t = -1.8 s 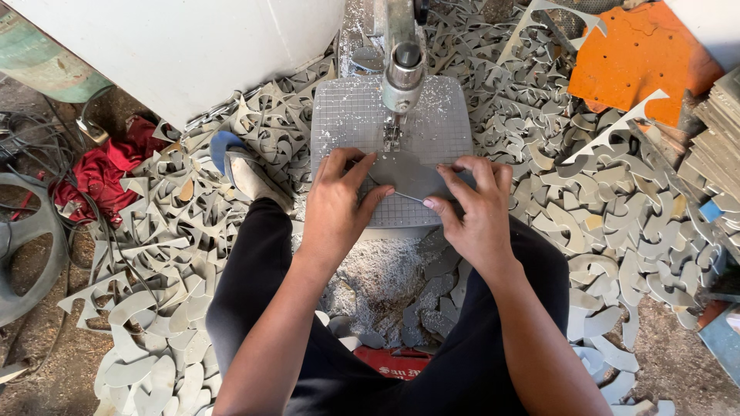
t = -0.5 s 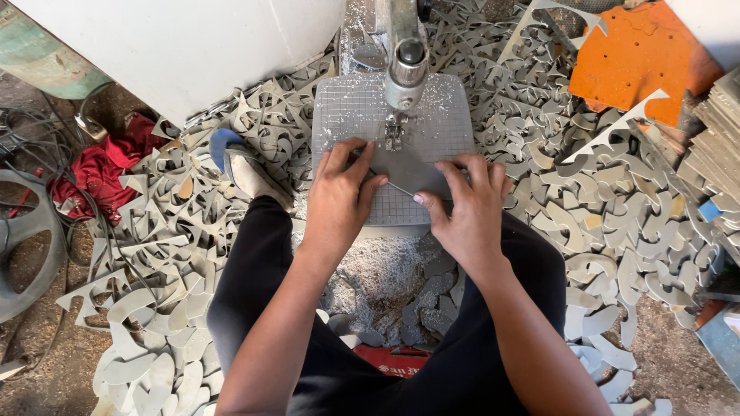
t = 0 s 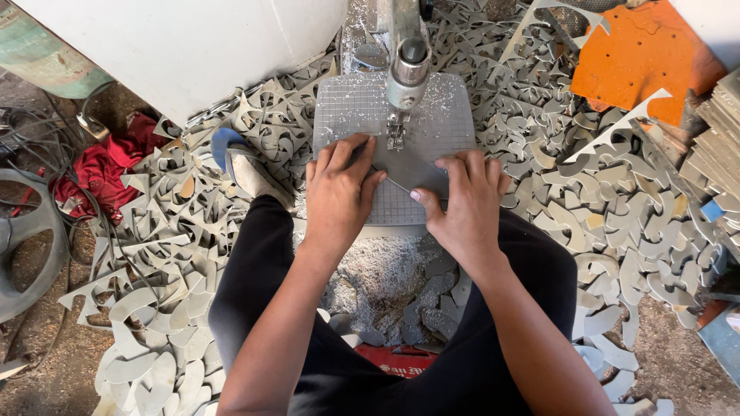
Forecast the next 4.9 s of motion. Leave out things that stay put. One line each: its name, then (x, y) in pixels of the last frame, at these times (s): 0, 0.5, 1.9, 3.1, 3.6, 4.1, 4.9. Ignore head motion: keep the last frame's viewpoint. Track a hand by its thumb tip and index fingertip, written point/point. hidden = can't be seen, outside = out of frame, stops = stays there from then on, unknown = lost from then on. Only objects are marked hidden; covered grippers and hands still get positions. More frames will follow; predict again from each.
curved gray sheet piece: (406, 169) (404, 166) (404, 161) (402, 156) (400, 154) (401, 150) (397, 168)
left hand: (383, 177)/(372, 141) (404, 181)/(370, 132) (396, 169)/(372, 120) (387, 155)/(371, 113) (376, 147)/(376, 116) (379, 138)/(384, 110) (412, 206)/(373, 140)
right hand: (415, 193)/(440, 165) (407, 192)/(436, 167) (395, 181)/(429, 159) (385, 171)/(420, 160) (378, 165)/(416, 154) (385, 162)/(420, 156) (437, 166)/(423, 132)

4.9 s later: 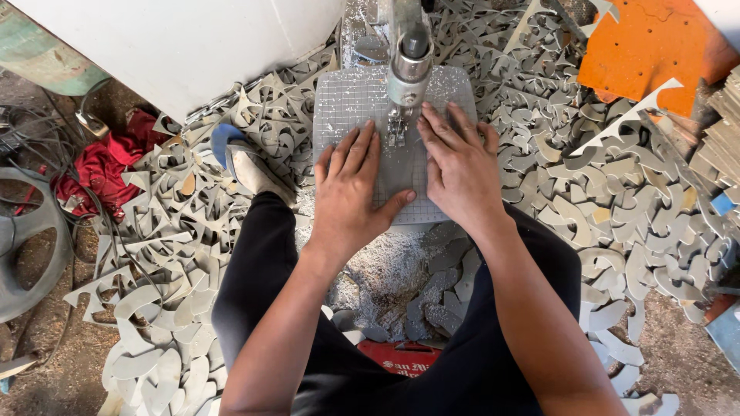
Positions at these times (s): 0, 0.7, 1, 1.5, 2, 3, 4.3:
curved gray sheet piece: (397, 162) (388, 144) (384, 139) (380, 133) (376, 128) (384, 108) (379, 198)
left hand: (411, 200)/(372, 133) (385, 189)/(358, 130) (376, 181)/(351, 128) (364, 168)/(345, 124) (355, 149)/(339, 116) (361, 126)/(380, 99) (323, 185)/(343, 184)
right hand: (438, 159)/(423, 125) (437, 158)/(425, 127) (438, 160)/(425, 129) (440, 163)/(426, 133) (436, 169)/(424, 144) (430, 165)/(429, 138) (419, 236)/(421, 220)

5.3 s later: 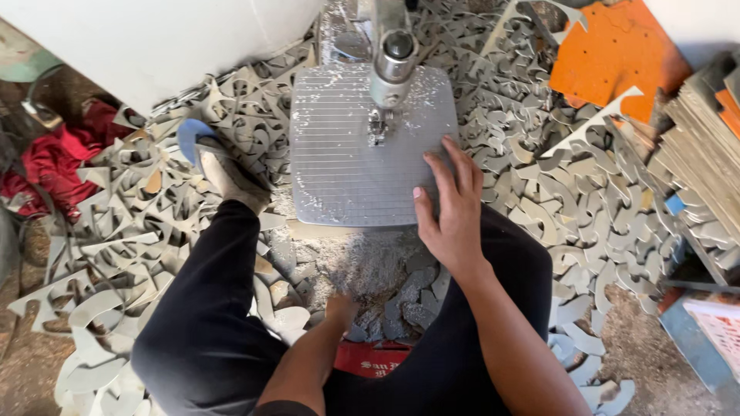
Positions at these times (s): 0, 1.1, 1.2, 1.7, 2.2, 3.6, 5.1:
curved gray sheet piece: hidden (419, 243) (395, 205) (403, 190) (403, 184) (386, 147) (386, 145)
left hand: (369, 311)/(359, 290) (404, 230)/(403, 218) (386, 190)/(379, 168) (362, 187)/(360, 159) (388, 241)/(383, 200) (361, 170)/(353, 148) (363, 165)/(354, 141)
right hand: (421, 191)/(428, 160) (438, 205)/(438, 180) (427, 213)/(428, 188) (450, 202)/(440, 208) (405, 229)/(387, 241) (404, 164)/(413, 140) (404, 161)/(415, 136)

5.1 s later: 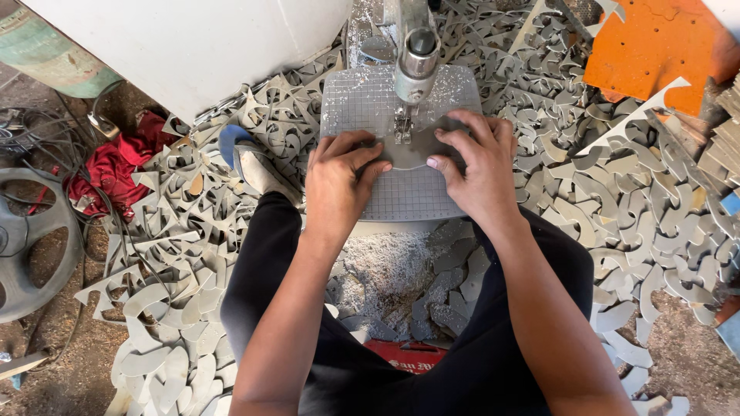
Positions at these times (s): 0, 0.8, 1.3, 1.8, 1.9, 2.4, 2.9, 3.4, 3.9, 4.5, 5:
left hand: (390, 168)/(381, 146) (379, 156)/(369, 124) (375, 147)/(363, 113) (419, 170)/(367, 122) (418, 171)/(367, 121) (417, 171)/(370, 118) (411, 172)/(373, 111) (406, 168)/(378, 105) (400, 161)/(382, 104) (392, 153)/(388, 106) (392, 150)/(381, 124)
right hand: (430, 164)/(440, 140) (445, 167)/(441, 147) (433, 174)/(440, 153) (430, 182)/(445, 141) (438, 184)/(448, 146) (437, 184)/(450, 151) (425, 187)/(447, 158) (420, 186)/(446, 162) (413, 185)/(444, 165) (400, 180)/(433, 165) (392, 179)/(423, 157)

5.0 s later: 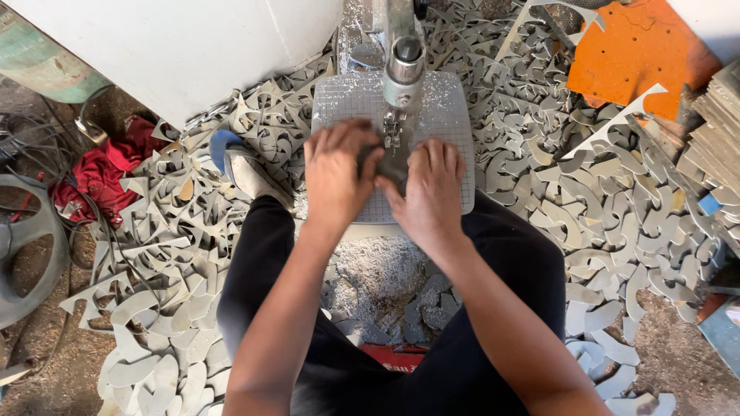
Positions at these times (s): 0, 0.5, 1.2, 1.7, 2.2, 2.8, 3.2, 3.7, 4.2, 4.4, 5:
curved gray sheet piece: (393, 159) (395, 155) (397, 149) (400, 142) (400, 137) (399, 134) (400, 129) (402, 126) (402, 122) (402, 119) (402, 115)
left hand: (380, 155)/(369, 129) (398, 185)/(377, 141) (396, 179)/(373, 143) (392, 176)/(372, 140) (389, 171)/(370, 135) (388, 166)/(370, 135) (387, 162)/(372, 130) (385, 157)/(374, 127) (383, 153)/(373, 124) (381, 149)/(372, 122) (378, 139)/(376, 112)
right hand: (381, 184)/(411, 162) (415, 171)/(411, 134) (414, 167)/(412, 133) (414, 166)/(414, 131) (414, 165)/(413, 130) (413, 164)/(416, 130) (413, 163)/(417, 125) (414, 163)/(420, 123) (413, 161)/(421, 123) (413, 161)/(421, 123) (413, 153)/(421, 117)

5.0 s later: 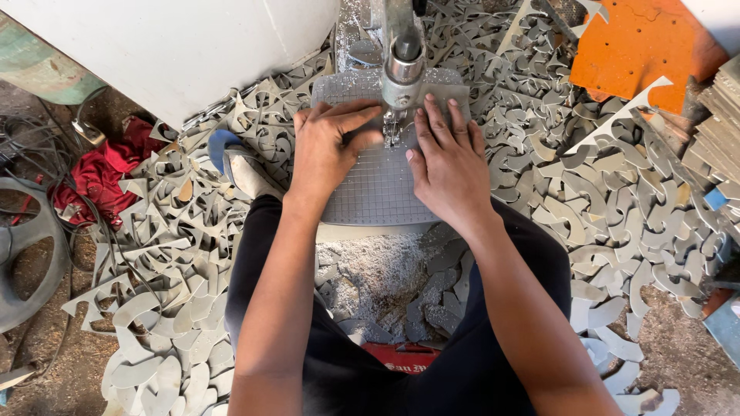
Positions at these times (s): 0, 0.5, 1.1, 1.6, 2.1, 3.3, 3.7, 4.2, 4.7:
curved gray sheet piece: (402, 112) (357, 106) (354, 177) hidden hidden hidden hidden hidden hidden
left hand: (379, 137)/(377, 110) (364, 153)/(348, 131) (391, 253)/(392, 241) (327, 244)/(329, 243) (340, 268)/(341, 228) (339, 276)/(326, 253) (354, 267)/(352, 265) (380, 279)/(372, 273) (375, 215)/(385, 191)
right hand: (414, 151)/(422, 114) (473, 130)/(502, 102) (407, 239)/(387, 213) (538, 187)/(552, 162) (455, 181)/(466, 146) (459, 184)/(466, 147) (455, 186)/(463, 148) (450, 182)/(461, 142) (469, 199)/(464, 179)

